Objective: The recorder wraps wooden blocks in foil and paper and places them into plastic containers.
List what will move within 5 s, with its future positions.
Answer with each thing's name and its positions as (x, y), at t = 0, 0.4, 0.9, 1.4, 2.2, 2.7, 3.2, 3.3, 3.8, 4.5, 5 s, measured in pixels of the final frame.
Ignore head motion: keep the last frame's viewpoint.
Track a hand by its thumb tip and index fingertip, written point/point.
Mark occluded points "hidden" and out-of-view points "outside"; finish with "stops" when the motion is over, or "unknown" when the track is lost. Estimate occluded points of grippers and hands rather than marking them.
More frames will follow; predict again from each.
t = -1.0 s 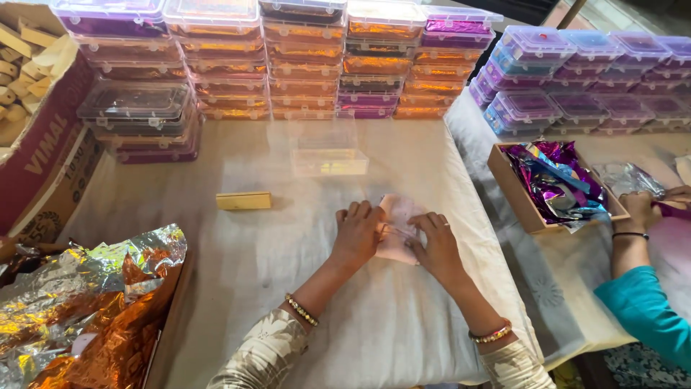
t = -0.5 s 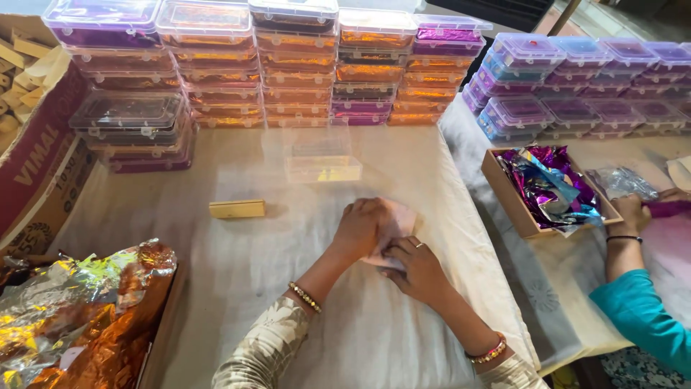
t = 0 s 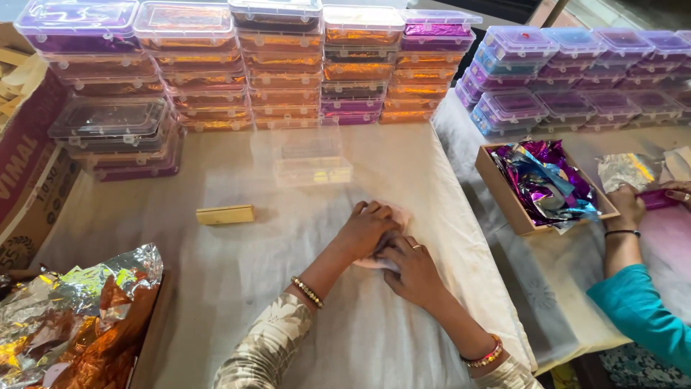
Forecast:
pink cloth: (389, 237) (386, 235) (387, 248) (386, 247) (384, 249) (385, 251) (372, 233) (393, 199) (382, 207) (397, 192) (404, 191)
left hand: (385, 236)/(396, 227) (387, 219)/(394, 200) (384, 257)/(389, 241) (374, 274)/(393, 260) (371, 272)/(386, 265) (369, 271)/(389, 260) (347, 228)/(339, 202) (336, 228)/(327, 202) (296, 279)/(295, 259) outside (136, 303)/(148, 277)
right hand: (386, 273)/(380, 256) (392, 272)/(381, 253) (393, 268)/(388, 251) (415, 250)/(406, 238) (411, 248)/(400, 234) (412, 378)/(411, 380) (382, 230)/(380, 207) (394, 217)/(389, 194) (393, 226)/(386, 210) (402, 222)/(390, 201) (287, 245)/(277, 231)

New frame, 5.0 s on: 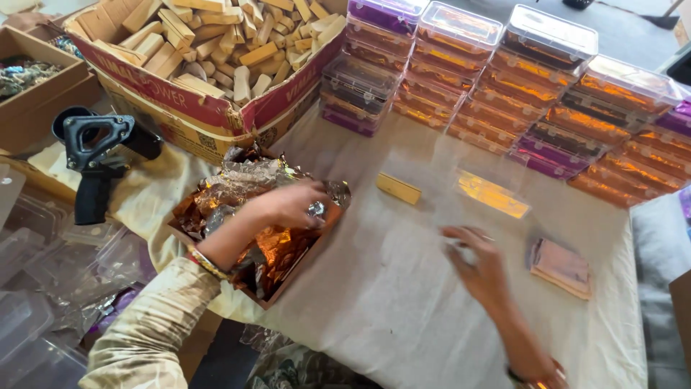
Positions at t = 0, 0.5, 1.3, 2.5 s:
orange and silver foil sheet: (302, 216) (308, 199) (466, 243) (462, 253)
left hand: (319, 221)/(333, 208) (305, 233)/(318, 221) (371, 230)/(397, 222) (445, 264)/(443, 226)
right hand: (448, 246)/(446, 229) (340, 191)/(348, 190) (516, 257)/(517, 261) (511, 268)/(518, 268)

